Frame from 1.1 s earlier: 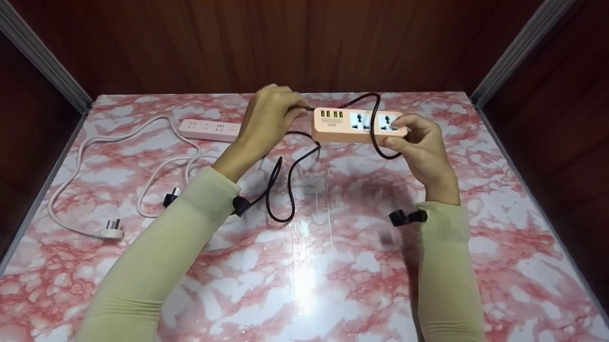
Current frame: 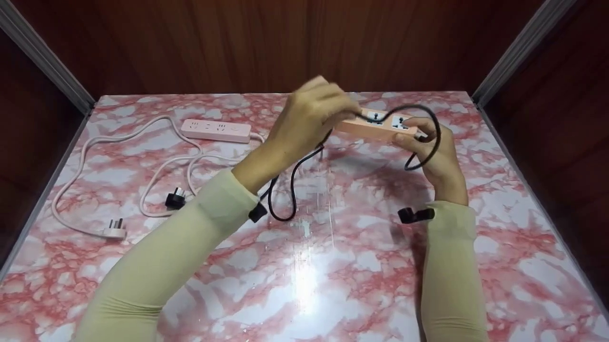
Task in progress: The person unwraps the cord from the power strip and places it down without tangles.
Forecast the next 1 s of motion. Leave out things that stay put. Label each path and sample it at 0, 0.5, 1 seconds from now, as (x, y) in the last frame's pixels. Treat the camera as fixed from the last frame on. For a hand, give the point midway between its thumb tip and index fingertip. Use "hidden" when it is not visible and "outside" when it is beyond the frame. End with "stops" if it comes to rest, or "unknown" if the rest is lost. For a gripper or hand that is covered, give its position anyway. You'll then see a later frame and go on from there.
orange power strip: (379, 126) (382, 131) (380, 141)
black power cord: (309, 157) (305, 157) (299, 176)
left hand: (364, 111) (358, 180) (361, 209)
right hand: (405, 128) (406, 135) (402, 141)

